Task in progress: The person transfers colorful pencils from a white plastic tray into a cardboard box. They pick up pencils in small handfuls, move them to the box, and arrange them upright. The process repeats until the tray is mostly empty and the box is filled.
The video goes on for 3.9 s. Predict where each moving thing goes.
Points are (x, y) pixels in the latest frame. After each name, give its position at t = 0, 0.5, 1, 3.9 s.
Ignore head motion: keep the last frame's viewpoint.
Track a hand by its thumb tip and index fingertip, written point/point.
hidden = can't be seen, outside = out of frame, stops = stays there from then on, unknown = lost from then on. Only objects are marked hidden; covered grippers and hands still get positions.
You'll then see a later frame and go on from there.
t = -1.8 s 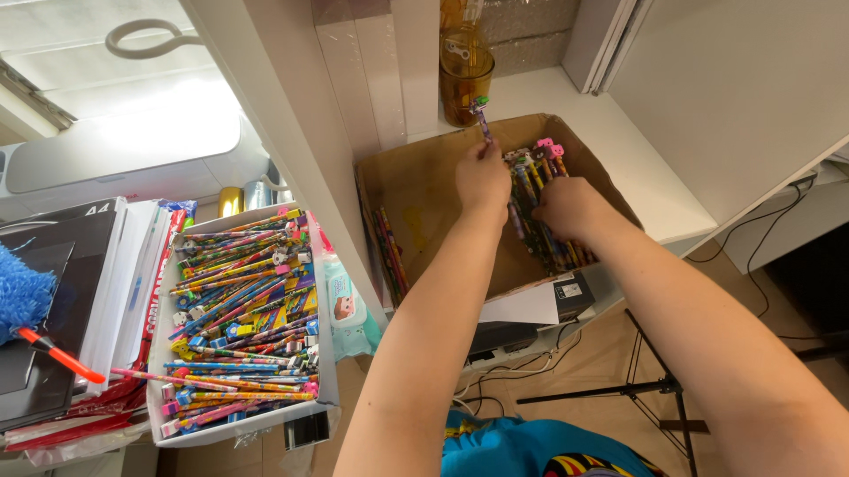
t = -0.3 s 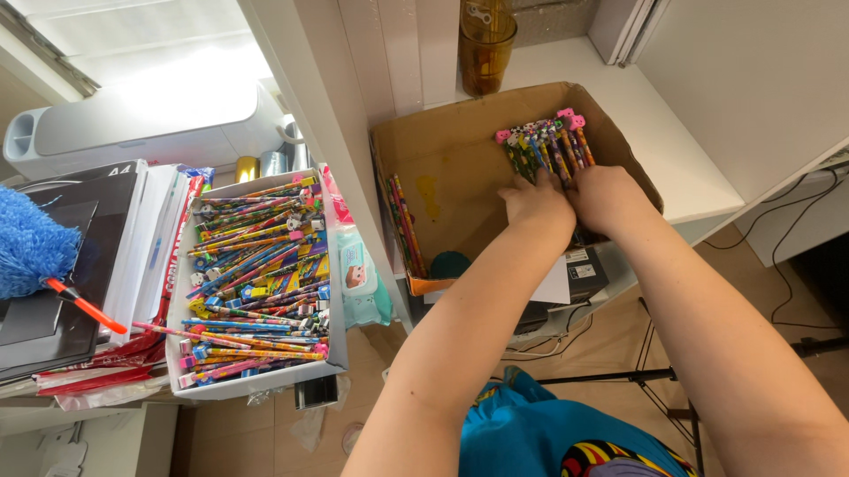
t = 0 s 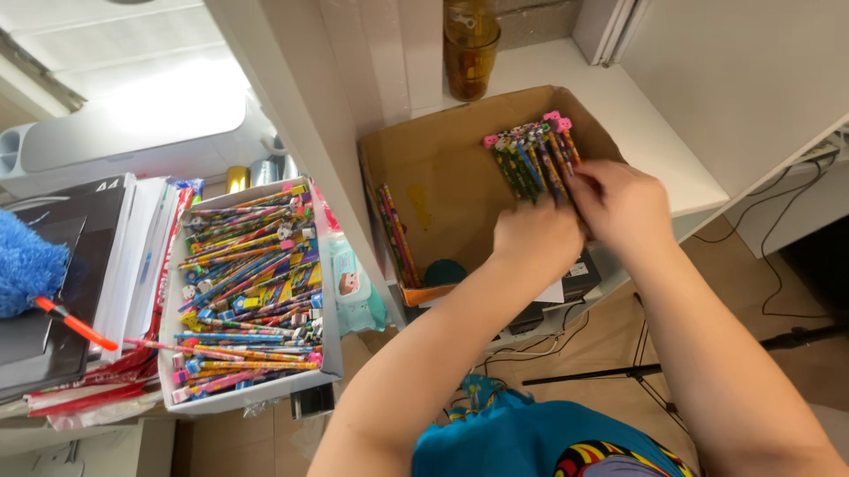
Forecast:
brown cardboard box: (488, 191) (489, 175) (497, 174) (523, 160)
left hand: (562, 229)/(559, 209) (509, 242)/(528, 239) (527, 241)/(539, 238) (502, 245)/(509, 247)

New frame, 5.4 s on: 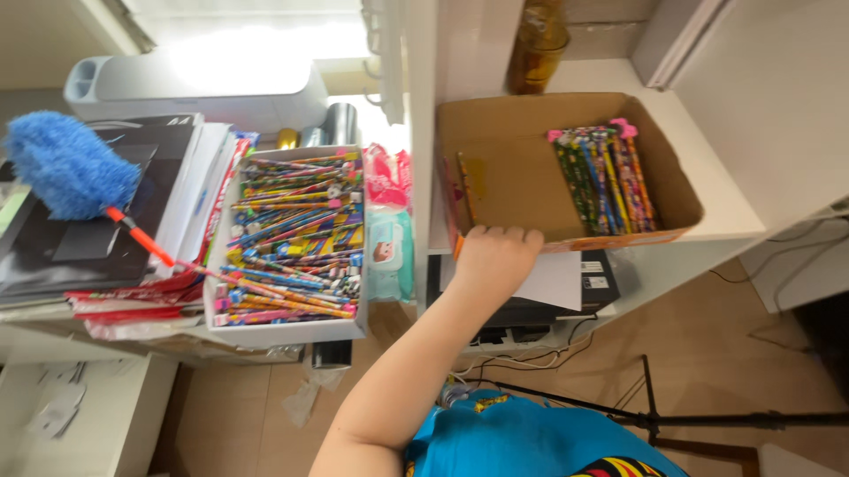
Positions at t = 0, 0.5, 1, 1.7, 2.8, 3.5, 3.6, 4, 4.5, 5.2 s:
brown cardboard box: (562, 172) (455, 229) stops
handful of pencils with eraser toppers: hidden hidden hidden hidden (269, 289) (253, 268) (255, 264) (280, 230) (258, 205) (257, 241)
left hand: (525, 244)/(524, 248) (433, 278)/(434, 273) (287, 274)/(291, 274) (281, 287)/(280, 277) (254, 250)/(267, 240) (249, 241)/(257, 231) (255, 235)/(257, 224) (266, 194)/(272, 194) (261, 168)/(263, 174) (271, 198)/(282, 195)

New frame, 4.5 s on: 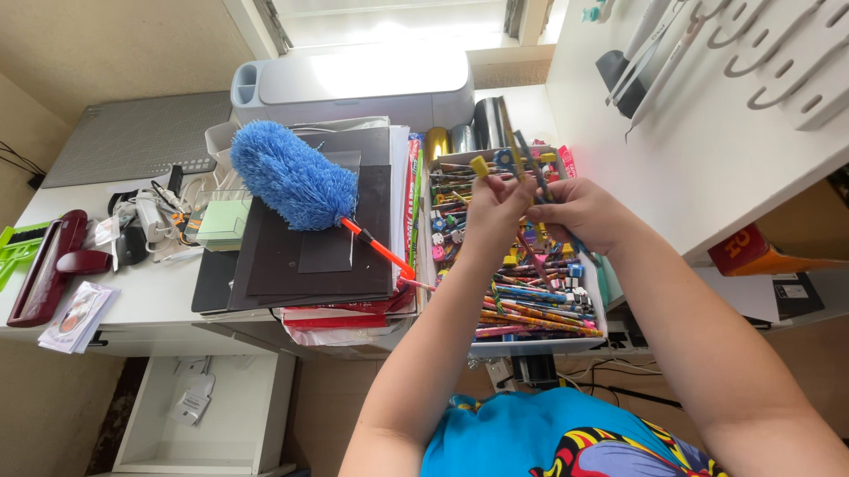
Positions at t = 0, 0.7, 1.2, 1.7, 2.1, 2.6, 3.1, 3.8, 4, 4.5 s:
handful of pencils with eraser toppers: (511, 219) (514, 258) (517, 255) (500, 260) (513, 254) (513, 291) (423, 251) (467, 260) (470, 265) (489, 269)
left hand: (527, 179)/(511, 184) (520, 210)/(529, 206) (511, 221)/(515, 212) (494, 228)/(498, 216) (514, 225)/(519, 216) (529, 247)/(547, 248) (426, 204)/(447, 178) (451, 222)/(451, 216) (459, 222)/(456, 219) (495, 230)/(495, 234)
right hand: (528, 215)/(535, 216) (541, 203)/(536, 213) (522, 244)/(519, 228) (504, 245)/(495, 227) (529, 237)/(516, 228) (550, 263)/(545, 253) (537, 222)/(548, 212) (498, 232)/(499, 226) (509, 240)/(518, 240) (498, 224)/(493, 227)

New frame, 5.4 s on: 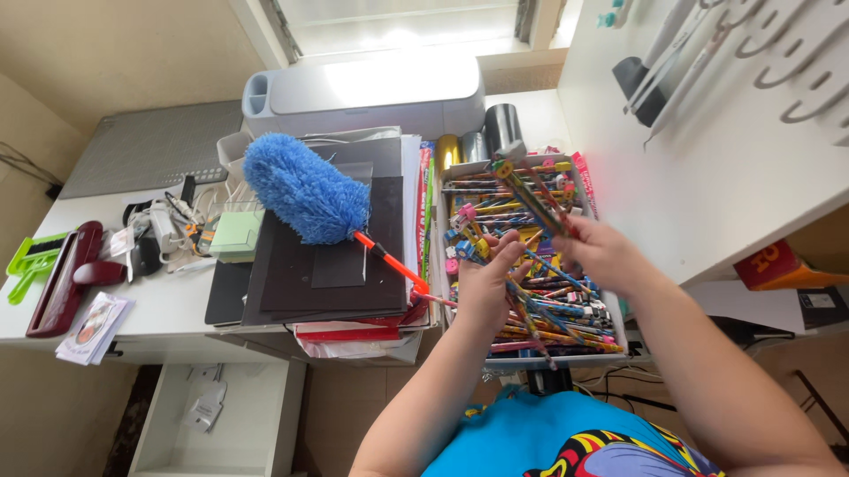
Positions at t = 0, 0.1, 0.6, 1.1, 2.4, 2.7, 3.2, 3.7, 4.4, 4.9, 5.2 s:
handful of pencils with eraser toppers: (504, 285) (521, 283) (697, 314) outside outside outside outside outside outside outside outside
red pencil with white topper: hidden (561, 208) (799, 331) outside outside outside outside stops
blue pencil with topper: hidden hidden hidden outside hidden hidden hidden hidden outside (816, 167) (848, 190)
left hand: (518, 243)/(497, 242) (539, 246)/(514, 243) (757, 340)/(743, 312) outside outside outside outside outside outside outside outside
right hand: (550, 241)/(546, 242) (551, 262)/(546, 269) (731, 366)/(717, 316) outside outside outside outside outside/(820, 163) outside (824, 190)/(806, 178) outside

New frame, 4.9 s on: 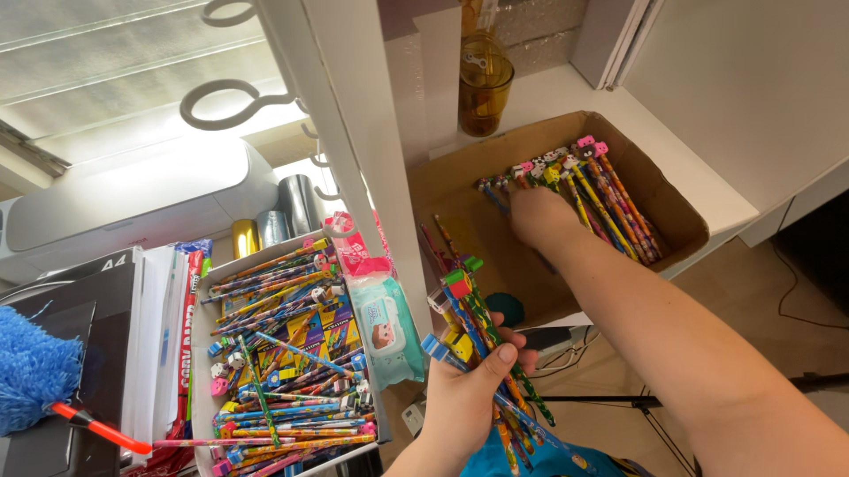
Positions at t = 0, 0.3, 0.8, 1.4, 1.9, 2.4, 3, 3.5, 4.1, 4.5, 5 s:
handful of pencils with eraser toppers: (488, 355) (495, 355) (502, 356) (497, 355) (503, 258) (492, 273) (496, 355) (484, 371) (498, 371) (502, 369) (506, 261)
blue pencil with topper: (500, 205) (513, 227) stops
orange-brown pencil with brown topper: hidden (576, 162) (538, 153) (528, 199) (529, 214) (531, 236) stops
green patterned pencil: hidden hidden hidden hidden (478, 203) (433, 153) (433, 153) (436, 226) (519, 193) (503, 222) hidden
left hand: (507, 343)/(500, 319) (514, 337)/(508, 317) (523, 343)/(517, 322) (519, 337)/(513, 317) (512, 207)/(500, 226) (478, 226)/(478, 220) (499, 307)/(507, 296) (487, 332)/(493, 314) (507, 335)/(512, 317) (507, 332)/(511, 310) (527, 226)/(517, 221)
right hand: (528, 216)/(519, 205) (580, 189)/(582, 194) (547, 177)/(562, 189) (554, 222)/(550, 218) (518, 230)/(515, 227) (534, 207)/(532, 211) (507, 236)/(501, 228) (433, 195)/(435, 227) (534, 209)/(529, 211) (510, 237)/(519, 219) (544, 266)/(540, 262)

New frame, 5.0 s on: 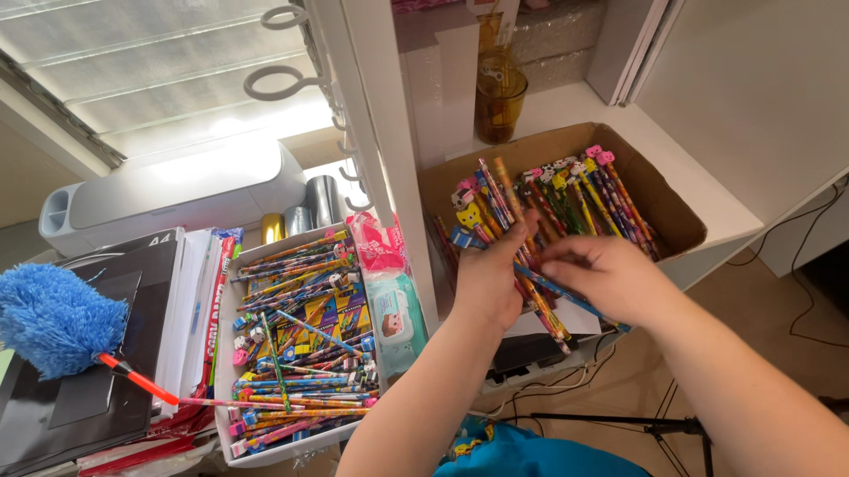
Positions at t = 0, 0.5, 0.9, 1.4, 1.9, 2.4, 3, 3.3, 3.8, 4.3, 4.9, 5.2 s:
handful of pencils with eraser toppers: (512, 252) (521, 256) (535, 284) (451, 386) (378, 416) (251, 456) (221, 442) (205, 442) (182, 473) (202, 451) (303, 407) (394, 387)
bunch of pencils without toppers: (442, 241) (442, 241) (442, 241) (442, 241) (447, 252) (495, 275) (539, 295) (287, 356) (190, 303) (238, 304) (511, 282) (676, 214)
left hand: (532, 218)/(525, 216) (528, 229)/(533, 202) (541, 257)/(546, 226) (466, 376)/(482, 330) (388, 393)/(394, 343) (231, 418)/(226, 374) (202, 407)/(201, 369) (190, 401)/(199, 366) (172, 429)/(182, 394) (197, 409)/(213, 372) (314, 392)/(333, 352) (417, 371)/(436, 361)
right hand: (547, 256)/(544, 255) (573, 247)/(566, 245) (545, 301)/(539, 298) (543, 246)/(533, 240) (448, 284)/(471, 241) (461, 264)/(470, 252) (580, 327)/(561, 308) (349, 355)/(333, 338) (271, 312)/(258, 303) (297, 308)/(303, 307) (570, 293)/(573, 291) (672, 258)/(676, 256)

